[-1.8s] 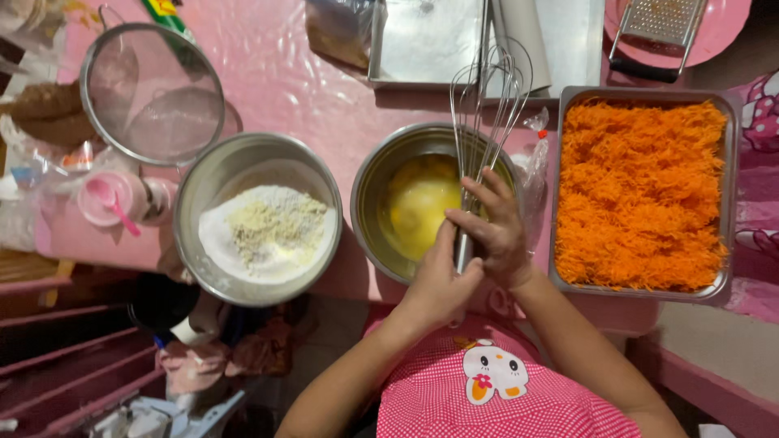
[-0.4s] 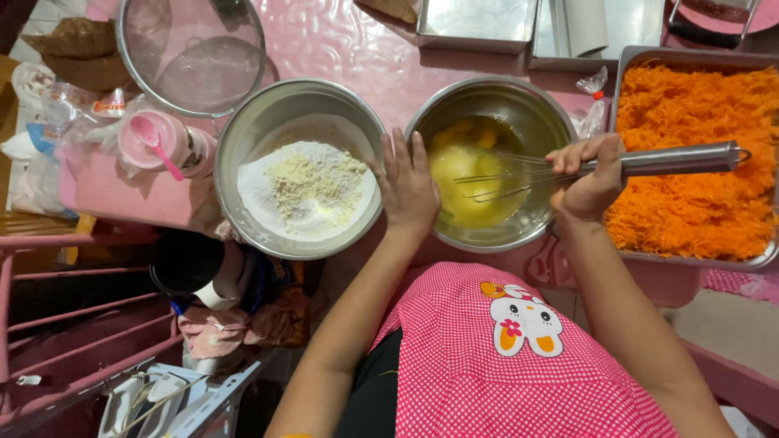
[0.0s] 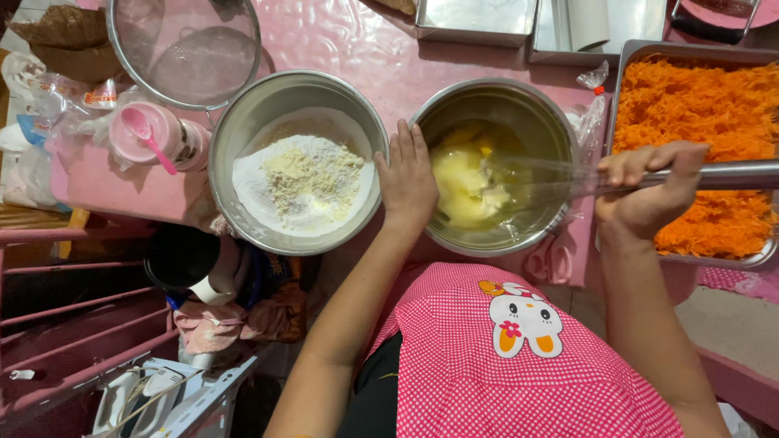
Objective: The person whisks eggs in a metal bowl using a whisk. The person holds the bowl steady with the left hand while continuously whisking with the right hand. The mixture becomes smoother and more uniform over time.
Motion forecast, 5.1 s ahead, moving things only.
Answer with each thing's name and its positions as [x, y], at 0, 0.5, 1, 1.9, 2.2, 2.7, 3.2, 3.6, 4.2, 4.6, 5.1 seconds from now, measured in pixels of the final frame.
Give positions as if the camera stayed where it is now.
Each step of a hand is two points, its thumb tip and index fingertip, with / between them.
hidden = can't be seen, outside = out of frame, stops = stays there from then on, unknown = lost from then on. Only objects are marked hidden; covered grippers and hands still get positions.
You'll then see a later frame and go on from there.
metal balloon whisk: [621, 181] [577, 163] [624, 190] [622, 164] [583, 165] [623, 177] [607, 150] [573, 151] [625, 151] [559, 157] [617, 166]
right hand: [703, 154]/[655, 171] [611, 135]/[574, 153] [673, 157]/[648, 181] [693, 136]/[653, 152] [615, 136]/[585, 153] [684, 135]/[656, 161] [661, 120]/[626, 136] [607, 123]/[574, 144] [704, 126]/[658, 143] [583, 124]/[557, 148] [655, 124]/[645, 142]

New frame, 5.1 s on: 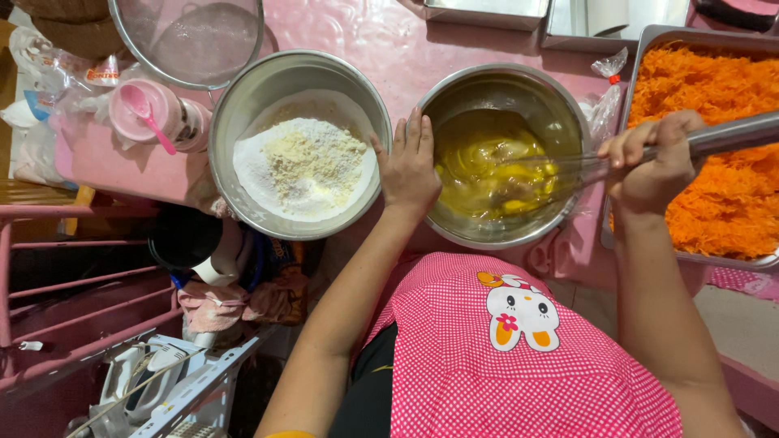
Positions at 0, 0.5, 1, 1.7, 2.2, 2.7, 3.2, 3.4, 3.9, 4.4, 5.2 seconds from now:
metal balloon whisk: [627, 158] [575, 132] [629, 158] [578, 128] [621, 160] [574, 116] [609, 172] [632, 141] [566, 135] [617, 154] [601, 166]
left hand: [427, 160]/[426, 117] [432, 163]/[426, 119] [429, 160]/[421, 116] [408, 171]/[413, 116] [412, 163]/[408, 110] [410, 155]/[406, 110] [407, 157]/[407, 106] [404, 150]/[408, 105] [402, 145]/[408, 104] [407, 143]/[415, 102] [408, 135]/[427, 95]
right hand: [670, 114]/[659, 134] [602, 97]/[576, 119] [652, 123]/[650, 136] [608, 94]/[584, 110] [668, 116]/[654, 140] [611, 79]/[582, 100] [632, 134]/[634, 150] [671, 106]/[661, 122] [592, 99]/[569, 124] [663, 108]/[651, 129] [598, 134]/[600, 158]

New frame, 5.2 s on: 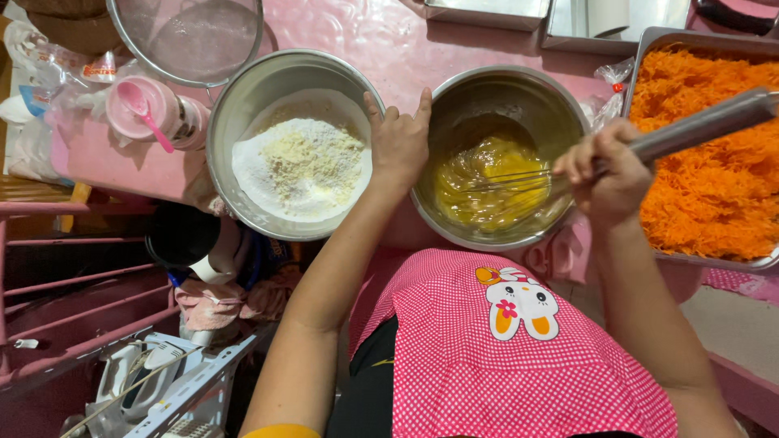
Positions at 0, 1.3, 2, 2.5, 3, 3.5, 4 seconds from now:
metal balloon whisk: [602, 164] [649, 151] [596, 156] [643, 153] [584, 165] [654, 169] [609, 135]
left hand: [409, 132]/[427, 91] [426, 131]/[431, 94] [427, 131]/[434, 90] [418, 133]/[435, 92] stops
right hand: [600, 132]/[602, 156] [720, 101]/[697, 129] [601, 119]/[592, 149] [703, 124]/[670, 138] [620, 134]/[593, 155] [757, 136]/[710, 156] [657, 105]/[622, 122]

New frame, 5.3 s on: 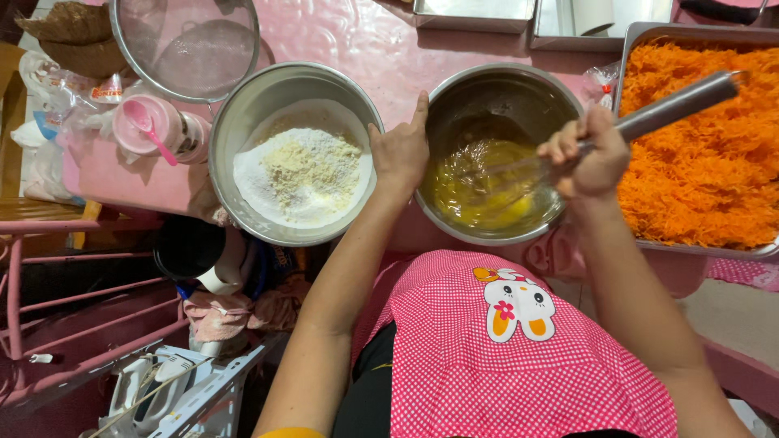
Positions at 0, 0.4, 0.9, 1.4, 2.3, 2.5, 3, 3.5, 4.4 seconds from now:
metal balloon whisk: [590, 146] [644, 129] [565, 144] [639, 121] [643, 134] [637, 119] [575, 145] [641, 112] [637, 146]
right hand: [593, 107]/[584, 136] [708, 87]/[685, 110] [578, 104]/[562, 133] [687, 80]/[668, 100] [681, 84]/[663, 114] [690, 92]/[656, 104] [572, 109]/[570, 133] [696, 76]/[667, 96] [678, 93]/[664, 125]

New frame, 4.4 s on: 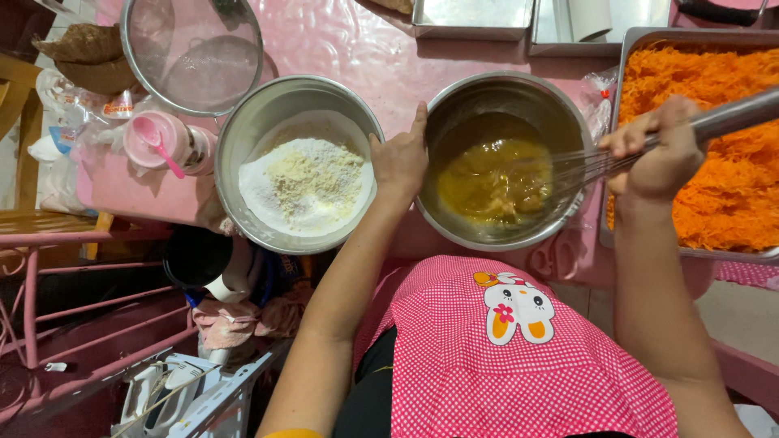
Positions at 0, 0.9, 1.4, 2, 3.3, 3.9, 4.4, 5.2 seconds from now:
metal balloon whisk: [633, 152] [575, 154] [641, 154] [567, 144] [604, 171] [679, 162] [589, 130] [634, 126]
right hand: [671, 99]/[659, 131] [584, 117]/[568, 144] [736, 125]/[687, 142] [572, 110]/[562, 134] [647, 135]/[618, 163] outside/[751, 148] [634, 97]/[601, 121] [674, 88]/[654, 112]

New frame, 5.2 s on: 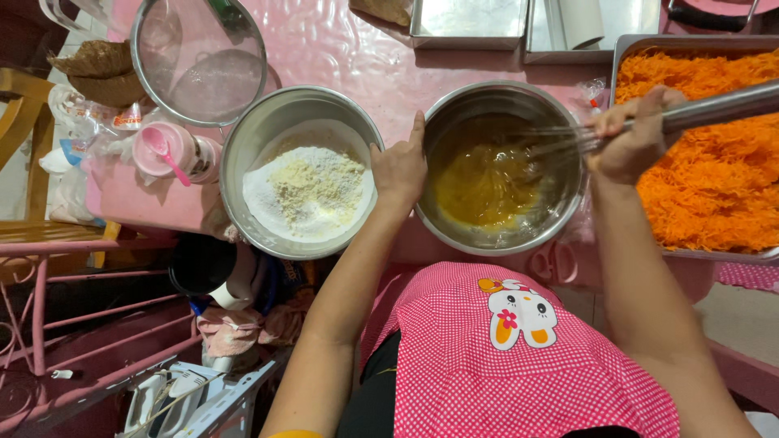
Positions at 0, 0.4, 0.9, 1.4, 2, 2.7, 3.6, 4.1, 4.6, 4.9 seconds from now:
metal balloon whisk: [627, 128] [566, 156] [641, 174] [610, 130] [616, 162] [563, 128] [617, 120] [578, 149] [662, 157] [649, 141]
right hand: [664, 91]/[646, 114] [596, 121]/[574, 147] [732, 134]/[692, 157] [657, 99]/[623, 118] [635, 125]/[633, 138] [588, 92]/[566, 110] [676, 86]/[648, 104] [579, 115]/[567, 141] [762, 126]/[731, 136] [738, 111]/[700, 130]

